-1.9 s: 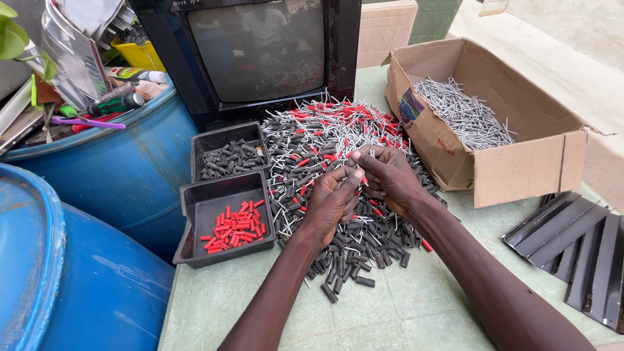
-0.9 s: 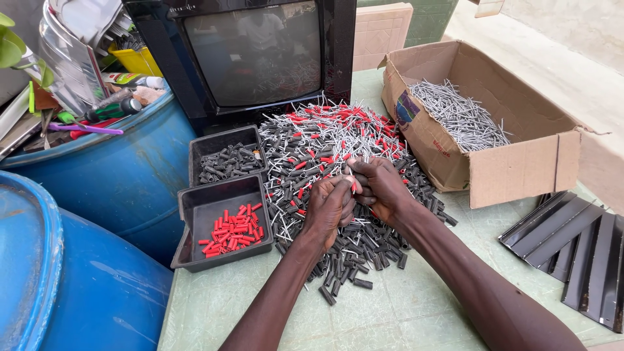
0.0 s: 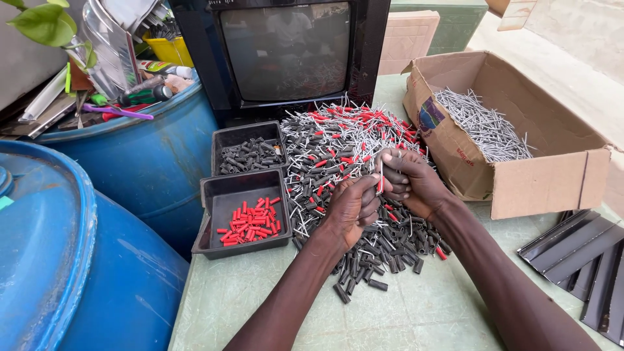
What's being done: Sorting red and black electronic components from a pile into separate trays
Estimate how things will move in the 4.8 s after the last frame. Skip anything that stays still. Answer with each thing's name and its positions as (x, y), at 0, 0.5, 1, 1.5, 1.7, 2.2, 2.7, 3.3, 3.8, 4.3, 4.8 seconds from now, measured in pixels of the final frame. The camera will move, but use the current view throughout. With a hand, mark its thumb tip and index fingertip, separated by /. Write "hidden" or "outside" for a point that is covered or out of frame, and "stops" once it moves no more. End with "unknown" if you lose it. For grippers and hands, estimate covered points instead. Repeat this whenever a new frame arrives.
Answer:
red plastic sleeve component: (379, 185) (348, 168) (328, 167) (329, 163) (326, 161) (330, 163) (342, 165) (328, 156) (316, 161) (305, 166) hidden
left hand: (381, 177)/(383, 186) (348, 168)/(358, 173) (323, 161)/(334, 167) (323, 157)/(335, 159) (320, 158)/(332, 157) (326, 160)/(338, 159) (337, 158)/(348, 159) (325, 153)/(337, 153) (312, 145)/(322, 143) (299, 155)/(306, 156) (329, 164)/(333, 164)
right hand: (381, 156)/(378, 165) (444, 108)/(434, 120) (462, 106)/(467, 96) (333, 197)/(332, 185) (332, 195)/(330, 182) (337, 196)/(329, 179) (349, 187)/(349, 186) (462, 130)/(468, 122) (354, 176)/(345, 164) (373, 179)/(371, 169) (355, 167)/(351, 165)

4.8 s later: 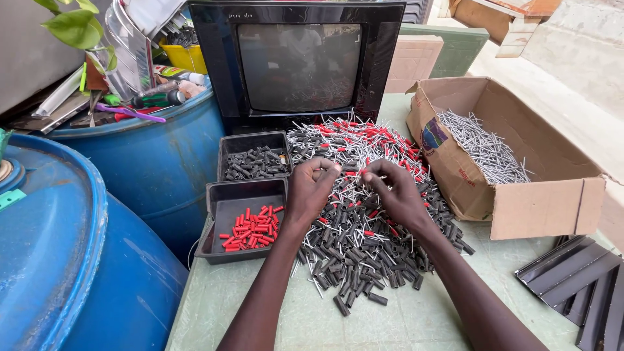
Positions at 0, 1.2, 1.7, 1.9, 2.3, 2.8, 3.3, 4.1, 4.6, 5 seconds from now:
red plastic sleeve component: (364, 175) (363, 178) (362, 176) (363, 178) (360, 181) (358, 176) (358, 171) (353, 166) (359, 169) (363, 170)
left hand: (340, 173)/(344, 173) (362, 178)/(366, 175) (374, 180)/(377, 180) (372, 185)/(380, 178) (364, 185)/(373, 185) (358, 184)/(360, 190) (362, 182)/(364, 191) (354, 174)/(359, 181) (363, 181)/(368, 185) (365, 178)/(373, 172)
right hand: (365, 177)/(360, 175) (367, 188)/(363, 195) (371, 185)/(372, 189) (371, 184)/(374, 184) (371, 187)/(372, 189) (367, 187)/(365, 189) (370, 185)/(372, 185) (360, 200)/(356, 190) (362, 187)/(357, 197) (366, 183)/(362, 197)

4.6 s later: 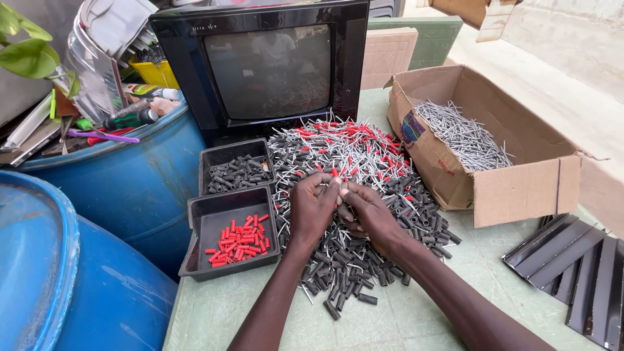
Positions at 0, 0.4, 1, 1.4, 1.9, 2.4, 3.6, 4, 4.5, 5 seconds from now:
left hand: (339, 183)/(345, 188) (340, 181)/(348, 174) (337, 187)/(342, 185) (333, 188)/(338, 184) (335, 191)/(342, 192) (332, 188)/(342, 184) (282, 172)/(306, 162) (306, 178)/(314, 167) (295, 176)/(305, 167) (303, 180)/(313, 171)
right hand: (339, 190)/(335, 200) (342, 185)/(339, 200) (398, 153)/(392, 171) (372, 147)/(364, 151) (358, 162)/(357, 160) (397, 126)/(395, 134) (238, 211)/(237, 205) (246, 192)/(240, 176) (360, 169)/(348, 161) (378, 205)/(368, 190)

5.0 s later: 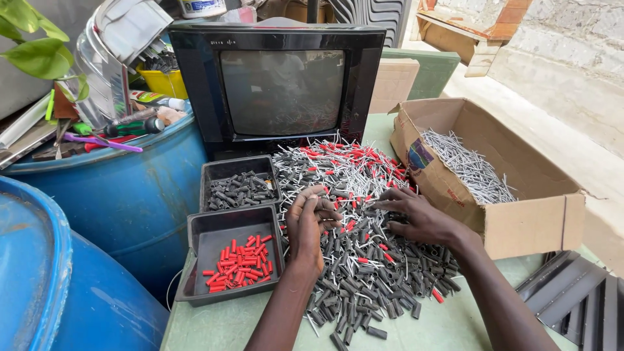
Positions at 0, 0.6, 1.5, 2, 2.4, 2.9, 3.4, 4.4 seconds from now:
bunch of silver metal pins: hidden hidden hidden (398, 205) (399, 207) (401, 208) (403, 210) (372, 210)
left hand: (314, 198)/(324, 190) (328, 203)/(339, 197) (368, 232)/(369, 216) (365, 232)/(368, 231) (359, 224)/(362, 225) (365, 222)/(368, 224) (362, 222)/(364, 222) (354, 213)/(354, 211)
right hand: (388, 229)/(376, 213) (376, 235)/(379, 215) (373, 216)/(373, 218) (398, 183)/(389, 188) (371, 218)/(373, 219) (368, 197)/(366, 202) (410, 183)/(392, 181) (357, 220)/(355, 209)

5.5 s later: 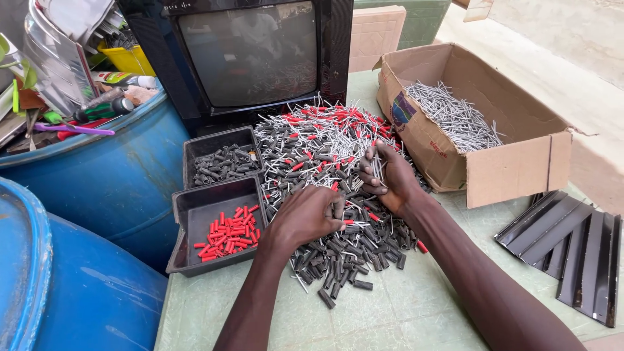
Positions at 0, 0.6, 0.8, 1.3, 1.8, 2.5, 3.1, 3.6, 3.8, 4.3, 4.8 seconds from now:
bunch of silver metal pins: (377, 169) (368, 171) (364, 172) (354, 175) hidden hidden hidden (349, 193) (346, 198) (356, 188) (369, 173)
left hand: (340, 228)/(338, 219) (331, 197)/(332, 201) (326, 183)/(330, 189) (317, 168)/(323, 177) (316, 164)/(322, 173) (334, 169)/(338, 177) (319, 174)/(321, 180) (322, 173)/(324, 180) (323, 173)/(325, 179) (326, 171)/(330, 176) (330, 172)/(335, 167)
right hand: (374, 141)/(368, 156) (347, 158)/(351, 174) (333, 176)/(337, 190) (330, 182)/(334, 194) (340, 181)/(353, 196) (341, 165)/(342, 177) (353, 205)/(362, 202) (346, 202)/(354, 209) (339, 206)/(350, 209) (337, 170)/(333, 181) (354, 153)/(353, 161)

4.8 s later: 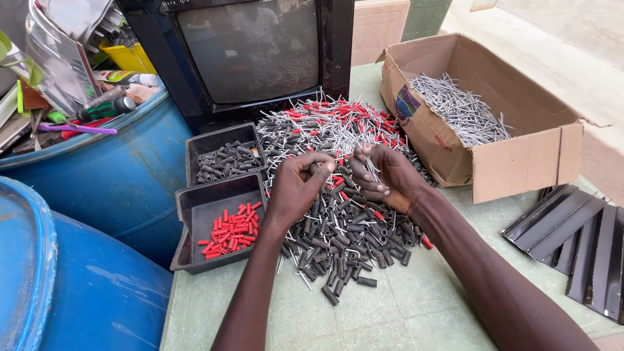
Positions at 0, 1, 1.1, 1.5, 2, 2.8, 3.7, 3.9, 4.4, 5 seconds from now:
bunch of silver metal pins: (372, 171) (355, 179) (353, 180) (373, 175) (370, 176) (366, 177) (372, 176) (371, 177) (365, 176) (360, 166)
left hand: (332, 170)/(338, 165) (316, 159)/(319, 162) (308, 152)/(314, 158) (334, 177)/(336, 182) (334, 200)/(342, 201) (329, 207)/(332, 210) (323, 162)/(322, 166) (325, 165)/(323, 166) (367, 192)/(360, 198) (348, 177)/(350, 177)
right hand: (357, 150)/(356, 159) (340, 200)/(344, 201) (341, 187)/(343, 191) (355, 161)/(357, 171) (355, 206)/(369, 199) (350, 157)/(351, 173) (367, 152)/(365, 159) (366, 154)/(363, 160) (363, 155)/(357, 161) (341, 156)/(341, 170)

